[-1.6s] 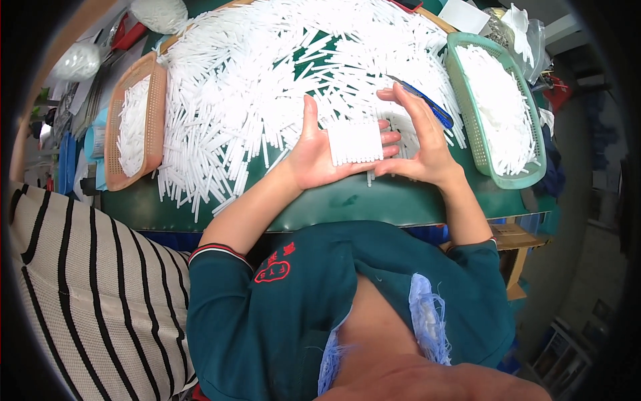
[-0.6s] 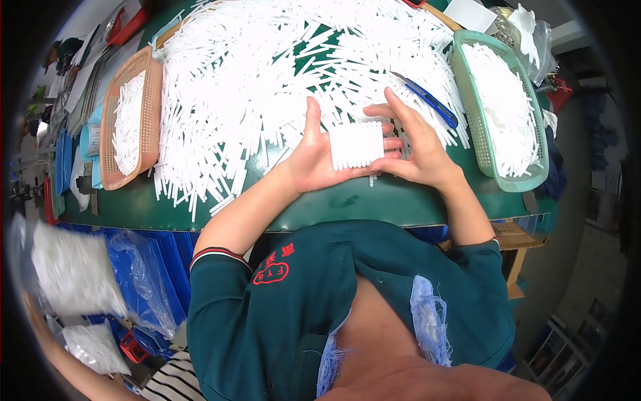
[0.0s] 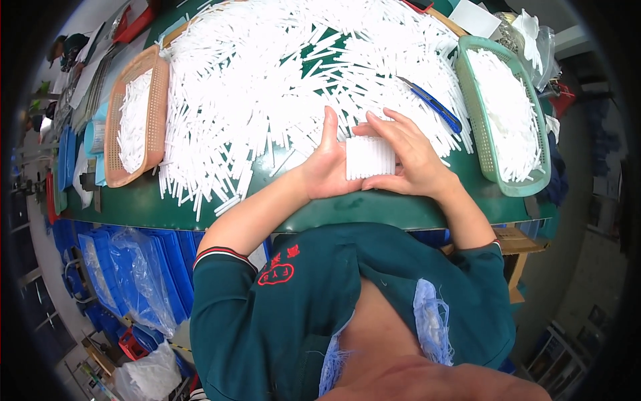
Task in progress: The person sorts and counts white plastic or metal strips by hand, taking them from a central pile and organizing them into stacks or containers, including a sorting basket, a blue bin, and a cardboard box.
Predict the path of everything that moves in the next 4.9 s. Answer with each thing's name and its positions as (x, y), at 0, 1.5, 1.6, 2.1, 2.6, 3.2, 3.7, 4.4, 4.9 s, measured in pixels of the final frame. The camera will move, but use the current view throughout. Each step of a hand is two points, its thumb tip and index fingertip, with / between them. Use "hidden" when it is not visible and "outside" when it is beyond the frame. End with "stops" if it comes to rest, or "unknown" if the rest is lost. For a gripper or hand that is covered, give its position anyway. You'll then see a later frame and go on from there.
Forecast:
bunch of white plastic strips: (370, 157) (361, 153) (360, 152) (362, 153) hidden hidden (362, 150) (348, 129) (339, 115)
left hand: (317, 103)/(397, 135) (306, 97)/(396, 131) stops
right hand: (369, 182)/(369, 112) (380, 176)/(396, 95) (381, 178)/(392, 99) (383, 174)/(401, 97) (409, 129)/(432, 83) (407, 125)/(419, 84) (364, 186)/(350, 141) (438, 119)/(450, 85) (416, 119)/(423, 88)

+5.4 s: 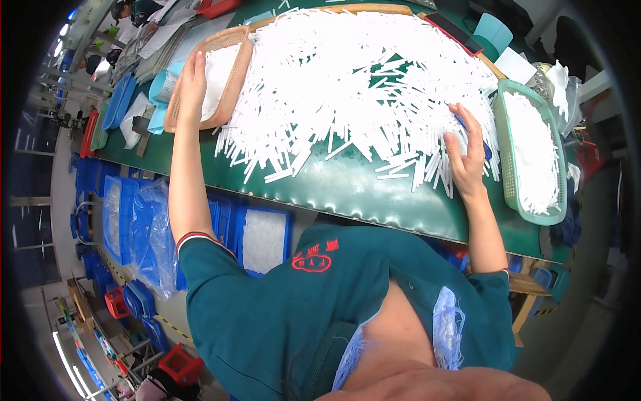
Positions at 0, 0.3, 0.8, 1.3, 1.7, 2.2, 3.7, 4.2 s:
left hand: (196, 52)/(194, 50) (298, 95)/(289, 55) (345, 61)/(326, 51) (323, 85)/(323, 58) (327, 66)/(324, 46) (317, 35)/(313, 23) (349, 40)/(351, 37) (352, 42)/(362, 30)
right hand: (446, 134)/(459, 108) (427, 161)/(442, 115) (377, 152)/(388, 113) (320, 149)/(330, 104) (321, 116)/(334, 90) (314, 121)/(325, 89) (317, 106)/(358, 47) (322, 101)/(367, 44)

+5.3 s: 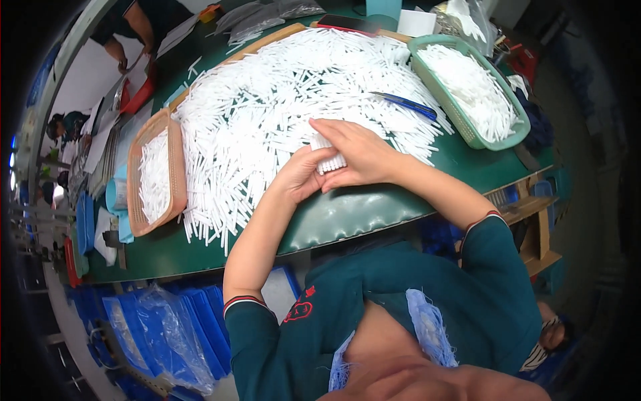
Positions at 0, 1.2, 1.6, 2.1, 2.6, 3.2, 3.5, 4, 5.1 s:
bunch of white plastic strips: (327, 153) (332, 157) (340, 160) (350, 169) (354, 171) (349, 175) (347, 165) (345, 166) (341, 163)
left hand: (331, 142)/(338, 139) (344, 153)/(351, 148) (345, 154)/(359, 151) (344, 151)/(364, 154) (301, 137)/(376, 151) (299, 135)/(364, 146) (286, 136)/(362, 139) (287, 134)/(356, 142) (280, 132)/(359, 138)
right hand: (327, 179)/(312, 128) (348, 148)/(342, 140) (344, 173)/(332, 121) (355, 157)/(335, 135) (363, 135)/(330, 139) (351, 201)/(325, 146) (360, 192)/(336, 120) (358, 190)/(334, 136) (362, 182)/(342, 133)

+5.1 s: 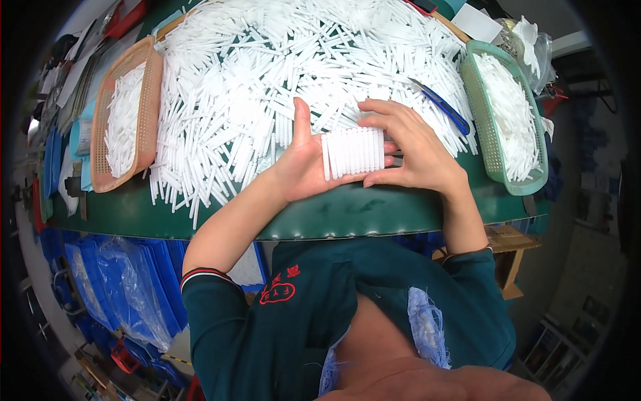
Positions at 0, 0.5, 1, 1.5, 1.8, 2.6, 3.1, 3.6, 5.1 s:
bunch of white plastic strips: (354, 152) (357, 155) (359, 159) (350, 153) (342, 162) (354, 154) (356, 160) (356, 158) (349, 149)
left hand: (288, 94)/(380, 127) (294, 97)/(381, 134) (303, 98)/(385, 140) (292, 94)/(377, 130) (296, 100)/(368, 129) (290, 98)/(382, 131) (297, 100)/(382, 137) (296, 97)/(385, 136) unknown
right hand: (370, 181)/(366, 119) (368, 164)/(368, 128) (393, 124)/(386, 113) (474, 109)/(436, 64) (341, 194)/(341, 126) (360, 180)/(360, 112) (362, 188)/(346, 133) (385, 126)/(374, 99) (368, 171)/(358, 118)

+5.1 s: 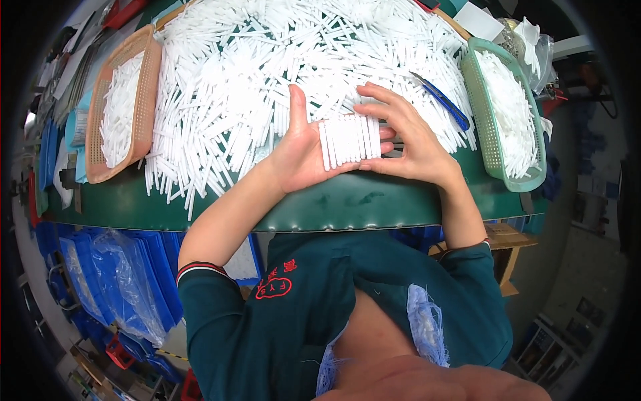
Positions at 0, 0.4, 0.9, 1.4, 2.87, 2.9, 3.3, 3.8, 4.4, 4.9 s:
right hand: (368, 163)/(359, 109) (426, 140)/(402, 78) (408, 144)/(409, 67) (394, 146)/(398, 72) (345, 168)/(343, 106) (346, 168)/(343, 108) (346, 173)/(346, 112) (361, 162)/(362, 98) (362, 161)/(362, 100) (348, 165)/(340, 114)

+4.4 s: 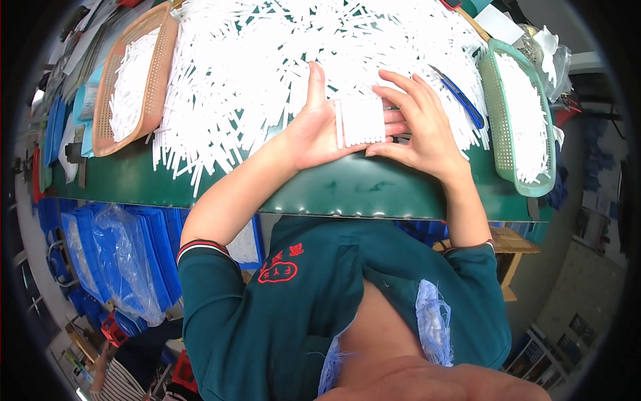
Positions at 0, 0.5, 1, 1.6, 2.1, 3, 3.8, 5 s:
bunch of white plastic strips: (360, 121) (365, 128) (365, 122) (364, 122) (339, 112) hidden hidden hidden
left hand: (304, 58)/(392, 90) (319, 64)/(389, 96) (312, 60)/(398, 103) (309, 60)/(399, 102) (329, 60)/(360, 74) (284, 46)/(272, 17) outside (278, 54)/(300, 4)
right hand: (375, 148)/(380, 88) (361, 152)/(357, 99) (562, 133)/(534, 77) (543, 111)/(500, 61) (524, 97)/(479, 58) (355, 133)/(366, 78) (351, 152)/(349, 97) (330, 118)/(342, 68)

